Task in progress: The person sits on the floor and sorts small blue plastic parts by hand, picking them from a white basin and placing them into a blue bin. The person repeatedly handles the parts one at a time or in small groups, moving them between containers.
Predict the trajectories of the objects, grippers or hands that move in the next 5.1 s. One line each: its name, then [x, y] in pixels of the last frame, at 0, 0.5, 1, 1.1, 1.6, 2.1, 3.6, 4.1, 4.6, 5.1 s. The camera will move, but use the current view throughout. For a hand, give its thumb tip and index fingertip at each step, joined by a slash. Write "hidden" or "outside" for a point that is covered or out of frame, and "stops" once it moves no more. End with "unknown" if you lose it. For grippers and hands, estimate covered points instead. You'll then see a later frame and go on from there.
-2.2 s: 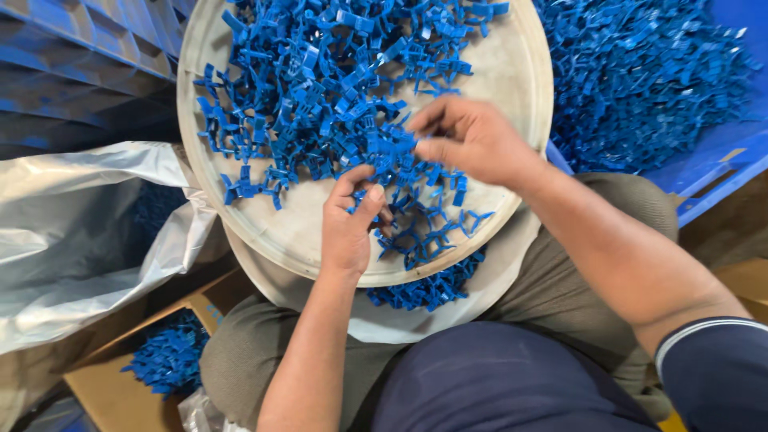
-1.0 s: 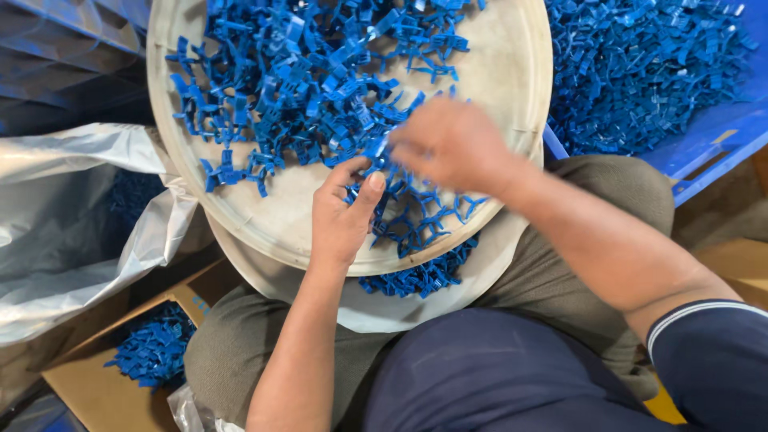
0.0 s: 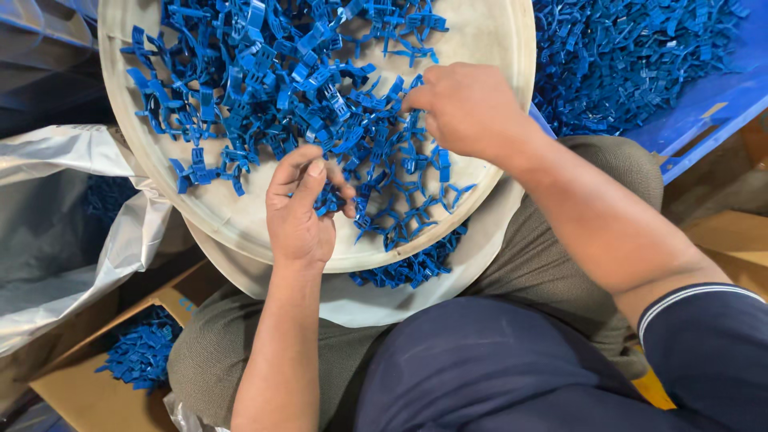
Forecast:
handful of blue plastic clips: [326, 199] [368, 194] [355, 192] [356, 185] [316, 188] [339, 195] [338, 201] [335, 195] [344, 182] [326, 194]
left hand: [316, 169]/[321, 165] [395, 184]/[391, 194] [369, 167]/[369, 176] [371, 162]/[364, 171] [305, 170]/[307, 154] [309, 159]/[340, 161] [335, 164]/[340, 165] [358, 169]/[352, 174] [364, 166]/[357, 169] [321, 156]/[321, 161]
right hand: [425, 118]/[411, 108] [398, 174]/[392, 167] [392, 192]/[393, 172] [393, 176]/[403, 157] [462, 89]/[456, 78] [416, 96]/[399, 68] [421, 88]/[418, 79] [429, 106]/[419, 100] [407, 158]/[417, 142] [434, 103]/[430, 82]

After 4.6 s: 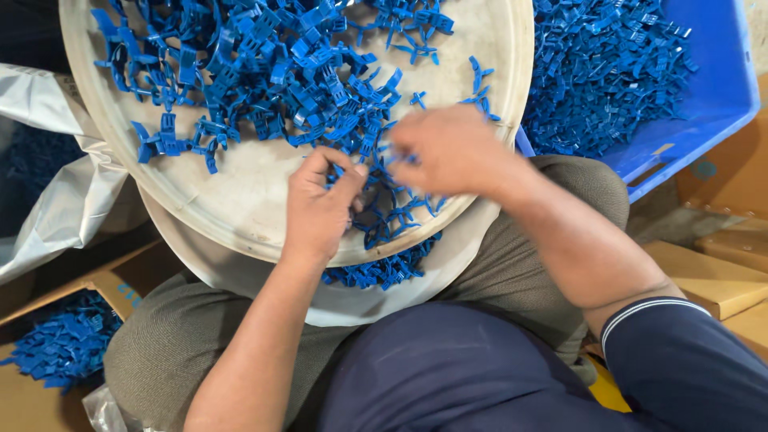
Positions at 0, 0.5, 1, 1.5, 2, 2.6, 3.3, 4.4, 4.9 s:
handful of blue plastic clips: [337, 175] [320, 184] [325, 182] [325, 182] [335, 178] [333, 186] [283, 175] [331, 176] [302, 168]
left hand: [360, 162]/[352, 164] [322, 144]/[319, 150] [311, 133]/[324, 129] [359, 169]/[342, 166] [371, 163]/[374, 151] [357, 168]/[359, 166] [294, 145]/[281, 141] [362, 167]/[359, 168] [320, 140]/[319, 159]
right hand: [402, 161]/[413, 147] [430, 113]/[429, 93] [375, 152]/[357, 135] [397, 128]/[397, 113] [375, 159]/[373, 151] [402, 102]/[407, 102] [445, 124]/[430, 117] [379, 172]/[376, 159] [393, 130]/[402, 117]

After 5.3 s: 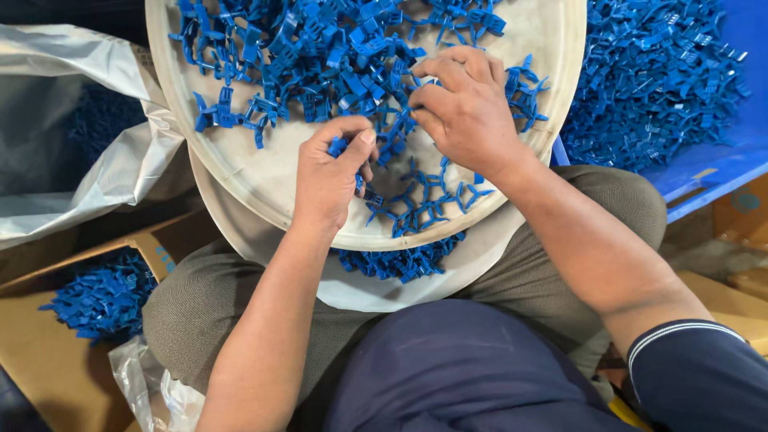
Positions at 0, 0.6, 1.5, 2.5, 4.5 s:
handful of blue plastic clips: [346, 154] [357, 149] [331, 146] [382, 174] hidden
left hand: [374, 133]/[373, 130] [389, 134]/[384, 148] [353, 120]/[347, 118] [404, 149]/[410, 164] unknown
right hand: [418, 119]/[420, 110] [421, 112]/[412, 109] [398, 178]/[388, 177] [415, 153]/[416, 144] [427, 138]/[437, 124]

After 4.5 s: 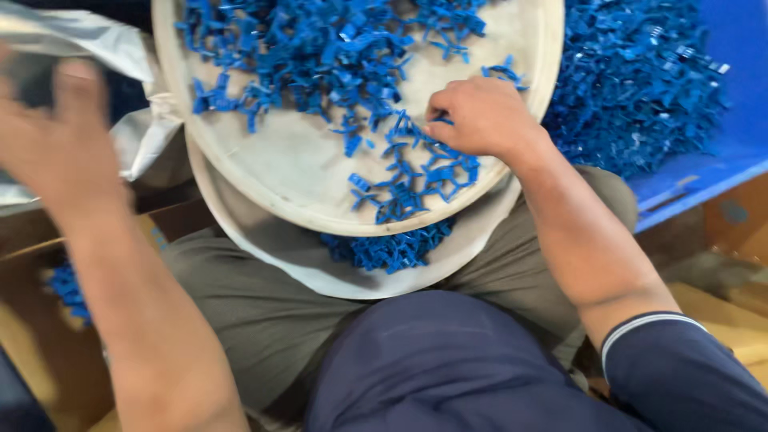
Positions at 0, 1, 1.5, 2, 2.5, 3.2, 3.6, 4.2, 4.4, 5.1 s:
small bunch of blue plastic clips: hidden [382, 136] [375, 152] [373, 151] [352, 154] [348, 145] [349, 152] [337, 144] [340, 146] hidden
right hand: [429, 135]/[439, 122] [424, 118]/[404, 118] [422, 131]/[411, 125] [422, 141]/[412, 133] [418, 140]/[425, 130] [406, 158]/[415, 144] [424, 119]/[431, 113] [431, 135]/[432, 130] [419, 145]/[435, 132] [429, 141]/[441, 131]

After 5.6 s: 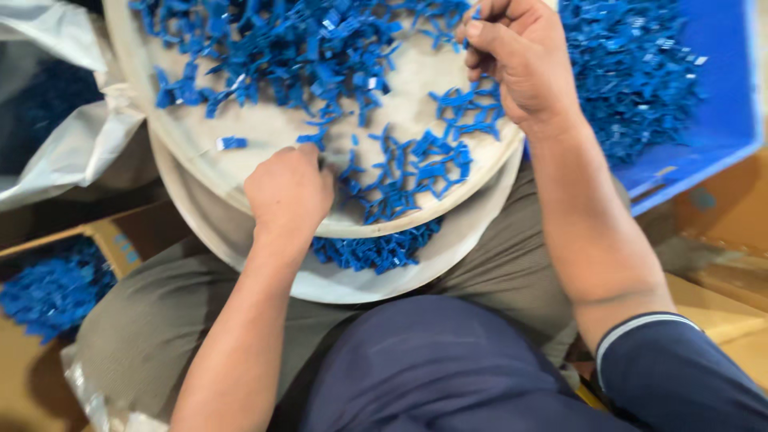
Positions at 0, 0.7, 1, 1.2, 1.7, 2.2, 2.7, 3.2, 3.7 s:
small bunch of blue plastic clips: hidden hidden hidden hidden [292, 209] [308, 199] hidden hidden hidden
left hand: [329, 166]/[312, 165] [335, 164]/[311, 151] [324, 163]/[322, 161] [323, 139]/[322, 139] [277, 167]/[287, 174] [309, 171]/[306, 168] [315, 167]/[320, 171] [285, 162]/[279, 162] [268, 165]/[294, 161]
right hand: [472, 31]/[481, 26] outside outside [482, 25]/outside [367, 89]/[362, 60] [406, 157]/[408, 152] [393, 185]/[391, 175] [354, 171]/[358, 153] [339, 185]/[338, 172]

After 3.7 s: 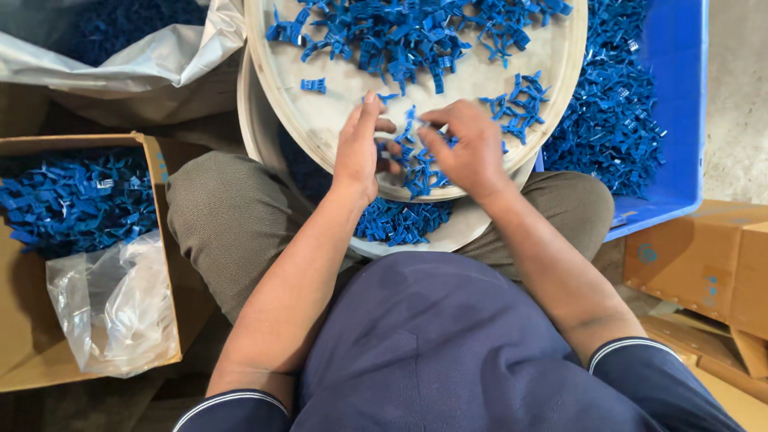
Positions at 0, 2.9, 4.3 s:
cluster of blue plastic parts: [418, 162] [437, 152] hidden
right hand: [422, 137]/[425, 125] [448, 161]/[447, 129] [429, 176]/[435, 162]

